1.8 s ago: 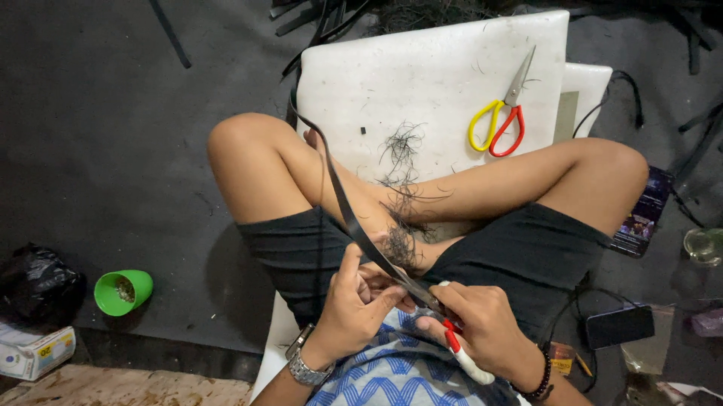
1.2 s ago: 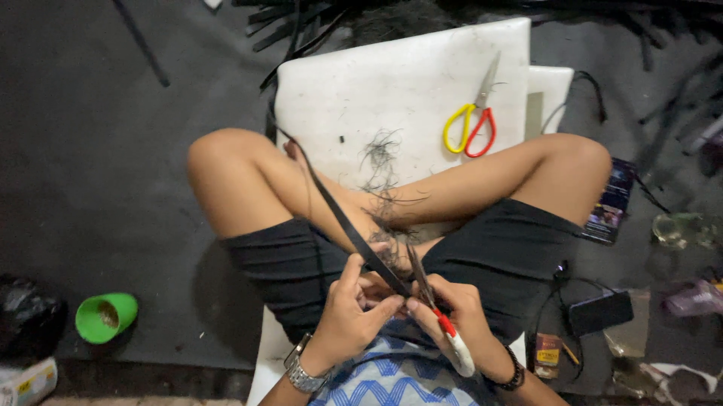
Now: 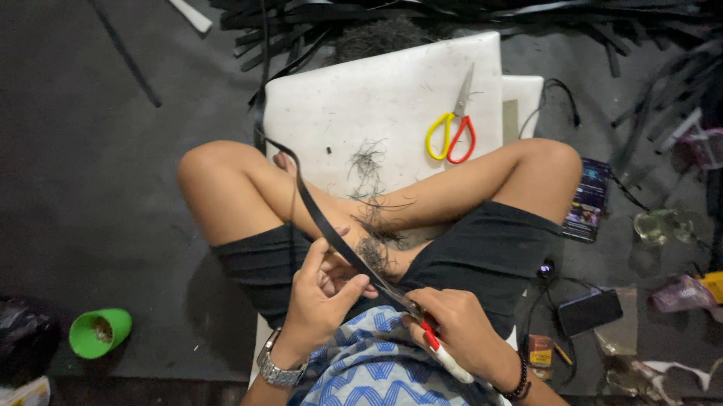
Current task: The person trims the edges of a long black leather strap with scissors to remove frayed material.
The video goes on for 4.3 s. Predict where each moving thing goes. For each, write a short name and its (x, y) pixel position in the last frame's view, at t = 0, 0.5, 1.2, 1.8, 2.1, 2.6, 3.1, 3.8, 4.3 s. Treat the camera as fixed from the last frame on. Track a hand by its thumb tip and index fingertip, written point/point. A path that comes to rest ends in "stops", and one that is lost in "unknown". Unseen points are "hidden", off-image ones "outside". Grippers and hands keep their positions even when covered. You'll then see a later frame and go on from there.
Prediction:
long black leather strap: (313, 210) (310, 212) (314, 216) (318, 214) (323, 216) (309, 218) (320, 218) (334, 225) (338, 231)
scissors with red and white wrapped handles: (427, 330) (421, 330) (416, 329) (418, 322) (439, 306) (430, 314) (426, 318) (424, 316) (421, 311)
left hand: (364, 282)/(352, 229) (363, 287)/(348, 233) (369, 296)/(354, 242) (381, 301)/(367, 244) (383, 298)/(365, 237) (352, 273)/(329, 220) (372, 272)/(346, 225) (379, 287)/(361, 249) (383, 294)/(369, 242)
right hand: (410, 326)/(409, 307) (405, 324)/(407, 317) (396, 326)/(401, 315) (405, 317)/(402, 308) (408, 302)/(410, 306) (408, 315)/(407, 306) (411, 314)/(415, 311) (408, 314)/(413, 304) (405, 310)/(409, 295)

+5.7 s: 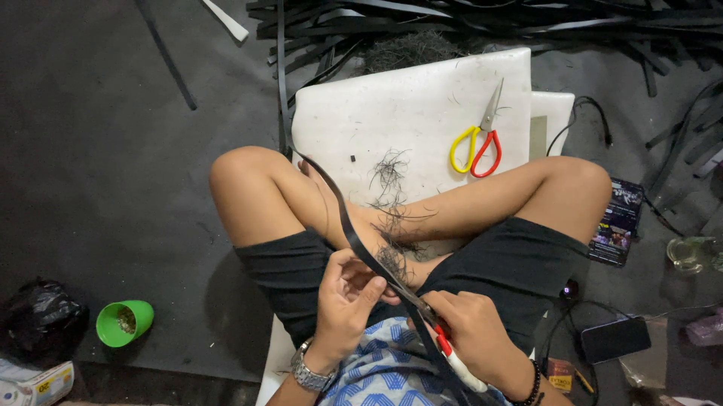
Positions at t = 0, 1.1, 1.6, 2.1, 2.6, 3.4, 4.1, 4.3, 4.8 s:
long black leather strap: (357, 246) (367, 254) (358, 252) (361, 260) (362, 264) (367, 259) (376, 259) (379, 263) (395, 272)
scissors with red and white wrapped handles: (438, 330) (434, 329) (434, 333) (429, 328) (427, 327) (455, 338) (493, 347) (474, 352) (467, 348)
left hand: (381, 284)/(371, 256) (390, 296)/(381, 266) (368, 273)/(367, 259) (374, 281)/(371, 269) (376, 286)/(374, 274) (375, 276)/(369, 269) (382, 277)/(385, 265) (390, 279)/(392, 265) (408, 291)/(407, 279)
right hand: (428, 324)/(425, 313) (420, 317)/(426, 314) (424, 321)/(427, 315) (415, 321)/(422, 321) (414, 318)/(421, 318) (426, 331)/(429, 326) (467, 347)/(481, 355) (458, 349)/(459, 340) (448, 332)/(460, 334)

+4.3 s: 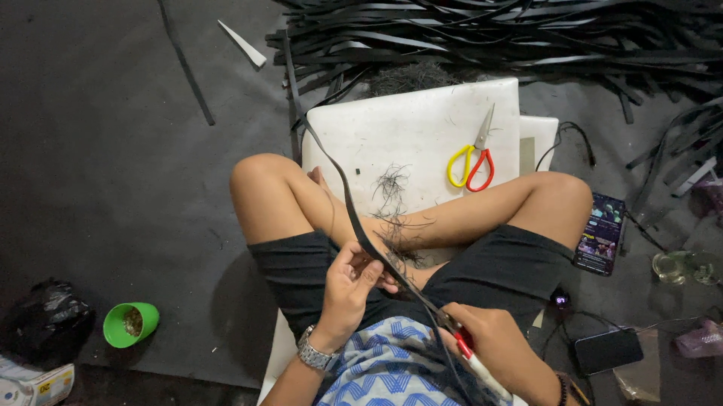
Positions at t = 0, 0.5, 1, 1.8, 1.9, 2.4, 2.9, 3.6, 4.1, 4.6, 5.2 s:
long black leather strap: (371, 249) (385, 258) (386, 261) (372, 258) (377, 256) (361, 255) (370, 255) (375, 271) (361, 258) (373, 263) (360, 258)
scissors with red and white wrapped handles: (459, 337) (451, 332) (446, 325) (446, 308) (439, 314) (439, 316) (431, 315) (439, 307) (451, 302) (424, 313) (422, 321)
left hand: (381, 264)/(382, 252) (397, 276)/(397, 266) (396, 278)/(395, 266) (383, 274)/(382, 266) (371, 274)/(379, 258) (362, 260)/(363, 251) (374, 267)/(373, 257) (378, 280)/(379, 271) (359, 256)/(359, 247) (381, 277)/(375, 258) (358, 261)/(360, 253)
right hand: (444, 334)/(445, 326) (435, 317)/(445, 319) (434, 317)/(443, 320) (418, 300)/(422, 306) (420, 312)/(419, 308) (415, 312)/(420, 305) (416, 304)/(425, 306) (415, 299)/(418, 307) (424, 298)/(433, 308) (409, 305)/(413, 301) (407, 311)/(416, 310)

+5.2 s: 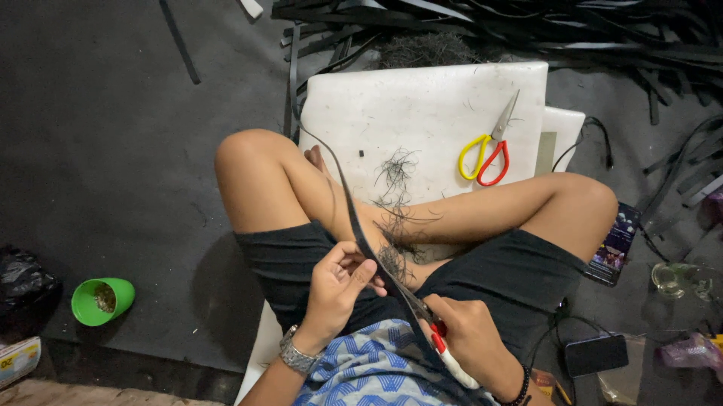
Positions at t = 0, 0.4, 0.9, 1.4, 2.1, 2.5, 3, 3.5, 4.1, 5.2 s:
long black leather strap: (374, 263) (377, 267) (383, 271) (384, 272) (382, 271) (389, 276) (384, 276) (376, 262) (388, 269) (394, 276)
scissors with red and white wrapped handles: (434, 332) (432, 331) (430, 325) (429, 324) (433, 329) (431, 328) (439, 328) (457, 337) (436, 330) (436, 325)
left hand: (372, 266)/(374, 257) (380, 273)/(378, 265) (389, 282)/(379, 271) (391, 286)/(385, 254) (384, 277)/(382, 253) (397, 289)/(393, 256) (391, 286)/(385, 257) (361, 255)/(361, 231) (385, 277)/(383, 251) (396, 290)/(393, 262)
right hand: (419, 320)/(428, 320) (416, 320)/(423, 318) (414, 316)/(422, 313) (418, 314)/(429, 315) (413, 322)/(421, 322) (416, 317)/(428, 318) (421, 320)/(428, 323) (426, 324)/(433, 345) (419, 318)/(426, 311) (419, 315)/(425, 312)

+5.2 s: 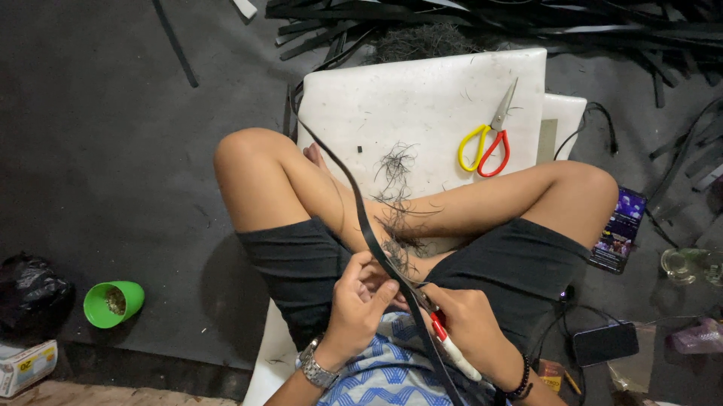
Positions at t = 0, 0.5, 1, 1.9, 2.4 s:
scissors with red and white wrapped handles: (435, 321) (432, 321) (457, 325) (431, 323) (431, 324)
left hand: (394, 287)/(390, 259) (391, 287)/(387, 262) (392, 285)/(387, 256) (380, 273)/(375, 251) (379, 274)/(374, 255)
right hand: (418, 312)/(424, 308) (417, 309)/(428, 310) (428, 311)/(430, 328) (413, 316)/(423, 304) (419, 314)/(423, 308)

